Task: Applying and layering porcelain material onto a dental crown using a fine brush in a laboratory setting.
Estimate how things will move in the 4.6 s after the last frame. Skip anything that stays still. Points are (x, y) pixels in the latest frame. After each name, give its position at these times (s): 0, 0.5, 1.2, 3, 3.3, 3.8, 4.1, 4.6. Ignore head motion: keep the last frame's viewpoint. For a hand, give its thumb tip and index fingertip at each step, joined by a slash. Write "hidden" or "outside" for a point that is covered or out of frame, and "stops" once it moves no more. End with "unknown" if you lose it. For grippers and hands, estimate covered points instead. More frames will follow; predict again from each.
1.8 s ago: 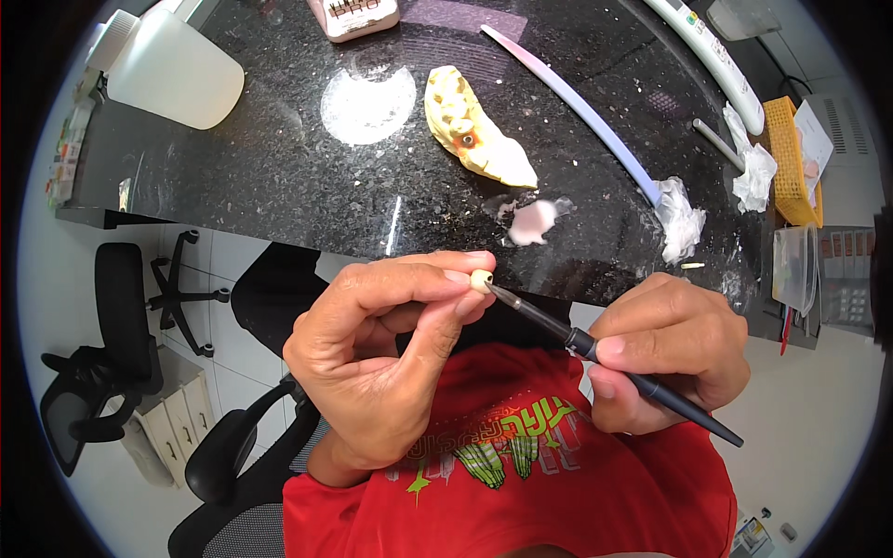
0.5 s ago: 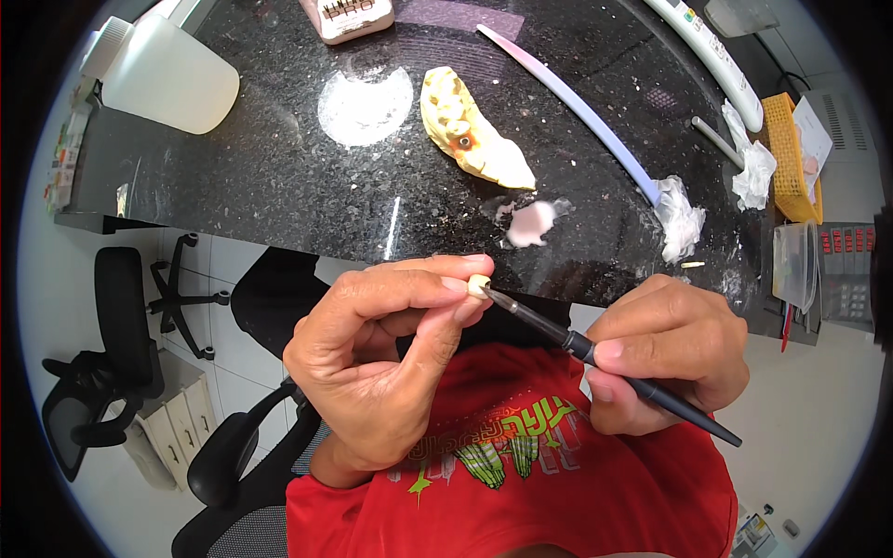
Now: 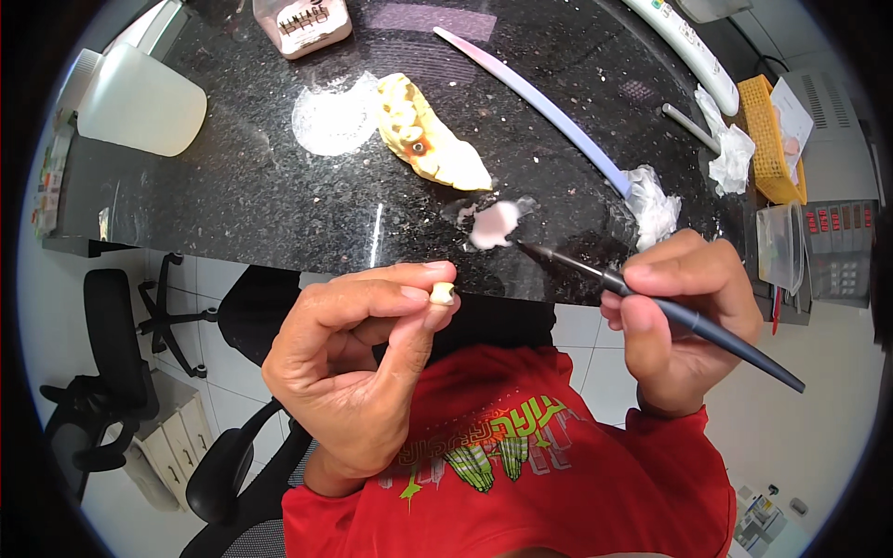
small ivory dental crown: (442, 293) (443, 292) (445, 291) (653, 295) (708, 268) (705, 279) (704, 286) (303, 215)
fine brush with dark handle: (661, 307) (649, 307) (583, 359) (774, 166) (790, 269) (784, 295) (798, 300) (570, 148)
crumpled white tissue: (731, 160) (731, 160) (731, 160) (712, 147) (697, 208) (706, 225) (713, 234) (756, 180)
left hand: (432, 298)/(406, 299) (429, 299)/(375, 276) (430, 291)/(363, 242) (622, 300)/(615, 239) (701, 274)/(682, 201) (690, 280)/(672, 201) (688, 292)/(677, 220) (293, 235)/(260, 220)
right hand: (615, 299)/(634, 270) (593, 292)/(612, 265) (559, 367)/(586, 355) (752, 149)/(756, 152) (751, 228)/(760, 223) (726, 291)/(739, 278) (757, 250)/(763, 228) (484, 207)/(517, 154)

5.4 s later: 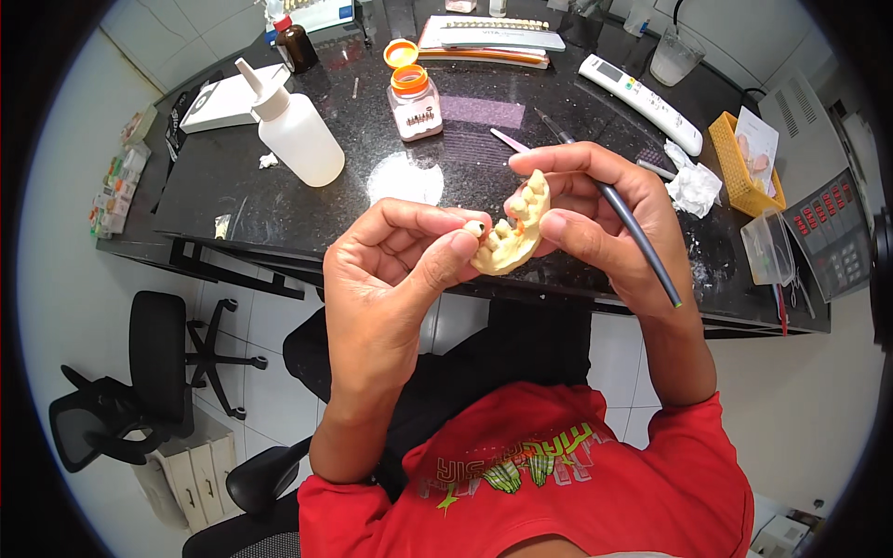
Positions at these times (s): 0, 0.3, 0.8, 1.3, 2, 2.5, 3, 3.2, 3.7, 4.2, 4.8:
small ivory dental crown: (474, 229) (483, 229) (496, 245) (507, 258) (514, 256) (523, 233) (538, 226) (543, 222) (539, 211) (534, 218) (528, 224)
fine brush with dark handle: (614, 199) (623, 227) (623, 249) (627, 259) (628, 258) (627, 241) (632, 239) (632, 237) (626, 232) (621, 234) (618, 236)
yellow plaster dental model: (519, 233) (517, 216) (528, 238) (529, 249) (530, 247) (538, 230) (548, 227) (551, 224) (551, 217) (546, 225) (540, 230)
left hand: (470, 235)/(458, 227) (475, 236)/(466, 231) (486, 254)/(477, 246) (494, 267)/(485, 251) (507, 258)/(477, 224) (516, 235)/(494, 201) (525, 223)/(522, 219) (531, 219)/(527, 213) (522, 240)/(520, 210) (521, 246)/(518, 224) (514, 257)/(501, 227)
right hand: (540, 215)/(523, 172) (533, 234)/(535, 167) (540, 275)/(533, 185) (540, 290)/(534, 194) (539, 285)/(536, 200) (544, 262)/(545, 169) (550, 260)/(551, 172) (551, 258)/(555, 165) (547, 254)/(556, 155) (545, 255)/(545, 163) (552, 261)/(538, 163)

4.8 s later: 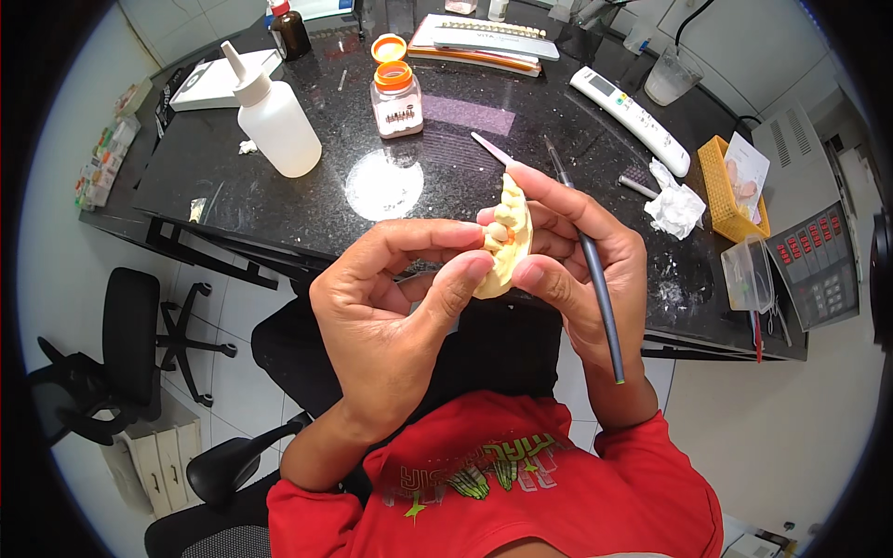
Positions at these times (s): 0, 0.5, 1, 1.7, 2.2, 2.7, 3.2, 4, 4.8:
small ivory dental crown: (497, 232) (490, 231) (483, 224) (473, 225) (473, 229) (472, 232) (480, 224) (470, 231) (469, 229)
fine brush with dark handle: (590, 251) (588, 253) (583, 248) (579, 248) (577, 248) (570, 250) (572, 243) (563, 245) (562, 243)
yellow plaster dental model: (509, 239) (502, 240) (497, 236) (493, 232) (491, 229) (491, 230) (496, 228) (488, 234) (485, 233)
left hand: (480, 264)/(469, 233) (477, 265)/(459, 234) (471, 263)/(453, 232) (463, 257)/(445, 227) (466, 245)/(453, 216) (468, 244)/(446, 209) (469, 247)/(461, 213) (458, 230)/(451, 221) (463, 229)/(448, 220)

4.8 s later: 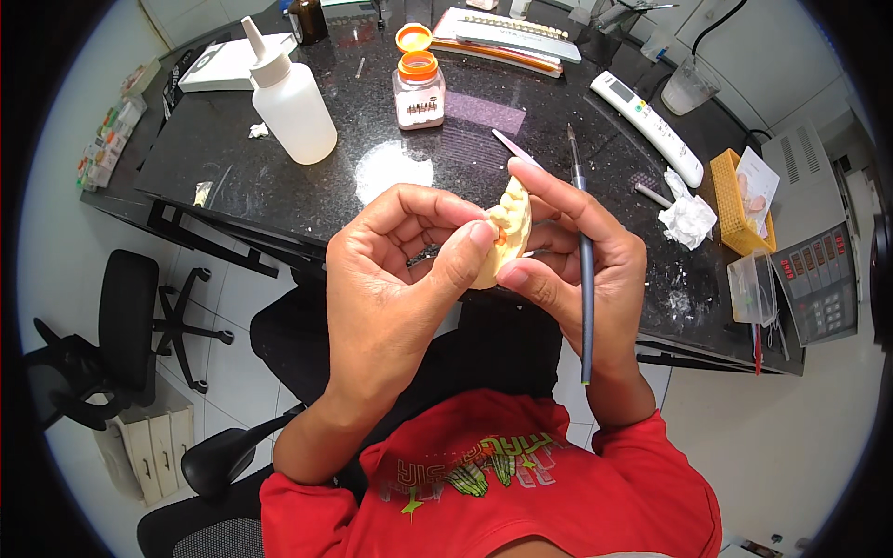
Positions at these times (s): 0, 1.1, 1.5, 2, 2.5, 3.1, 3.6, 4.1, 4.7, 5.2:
small ivory dental crown: (494, 229) (490, 227) (489, 227) (422, 217) (387, 230) (419, 274) (446, 284) (458, 297) (456, 299) (467, 290)
fine brush with dark handle: (586, 248) (589, 253) (589, 251) (575, 230) (536, 211) (539, 217) (623, 289) (623, 307) (618, 310) (564, 335)
yellow plaster dental model: (509, 233) (508, 236) (509, 236) (495, 228) (451, 199) stops
right hand: (497, 281)/(517, 167) (497, 286)/(519, 168) (498, 280)/(520, 169) (491, 251)/(509, 202) (474, 233)/(485, 211) (487, 237)/(491, 203) (591, 278)/(592, 257) (594, 301)/(610, 287) (591, 303)/(604, 289) (547, 354)/(570, 330)

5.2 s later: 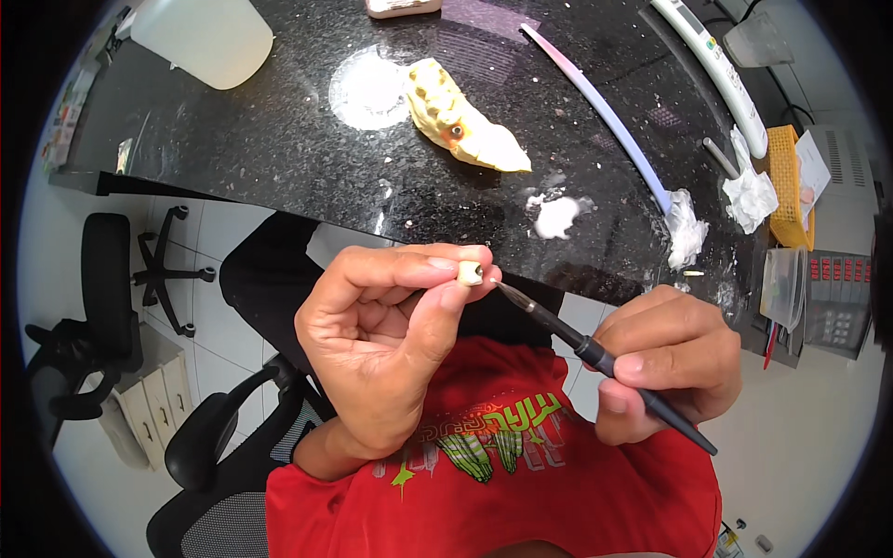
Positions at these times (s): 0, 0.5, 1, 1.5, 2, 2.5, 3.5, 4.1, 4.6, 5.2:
fine brush with dark handle: (608, 363) (599, 360) (597, 358) (596, 359) (596, 358) (597, 363) (597, 360) (610, 357) (677, 312) (638, 334)
right hand: (579, 380)/(621, 363) (563, 376)/(611, 360) (565, 376)/(608, 361) (560, 375)/(602, 360) (562, 373)/(607, 360) (563, 378)/(604, 364) (565, 370)/(605, 359) (587, 376)/(625, 357) (653, 301)/(675, 292) (622, 347)/(648, 331)

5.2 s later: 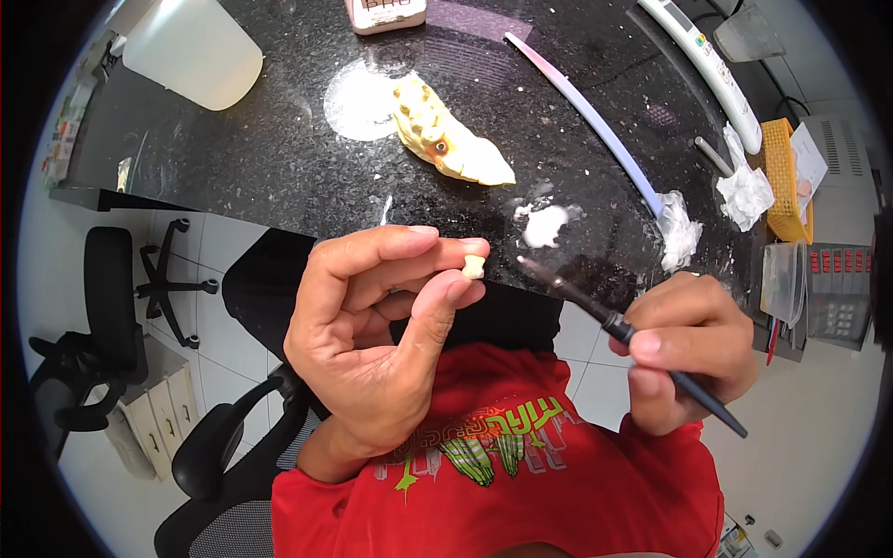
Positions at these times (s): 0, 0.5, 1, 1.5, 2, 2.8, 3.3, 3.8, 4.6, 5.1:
fine brush with dark handle: (635, 339) (607, 355) (629, 340) (615, 354) (607, 353) (604, 355) (607, 358) (607, 354) (674, 317) (622, 347)
left hand: (452, 268)/(415, 229) (460, 278)/(425, 230) (465, 281)/(445, 236) (455, 283)/(415, 237) (461, 270)/(394, 193) (459, 269)/(405, 190) unknown
right hand: (620, 352)/(645, 336) (582, 360)/(614, 350) (618, 359)/(650, 339) (604, 357)/(633, 346) (581, 355)/(608, 348) (579, 365)/(608, 351) (581, 365)/(607, 353) (583, 358)/(612, 347) (651, 308)/(666, 295) (611, 370)/(627, 357)

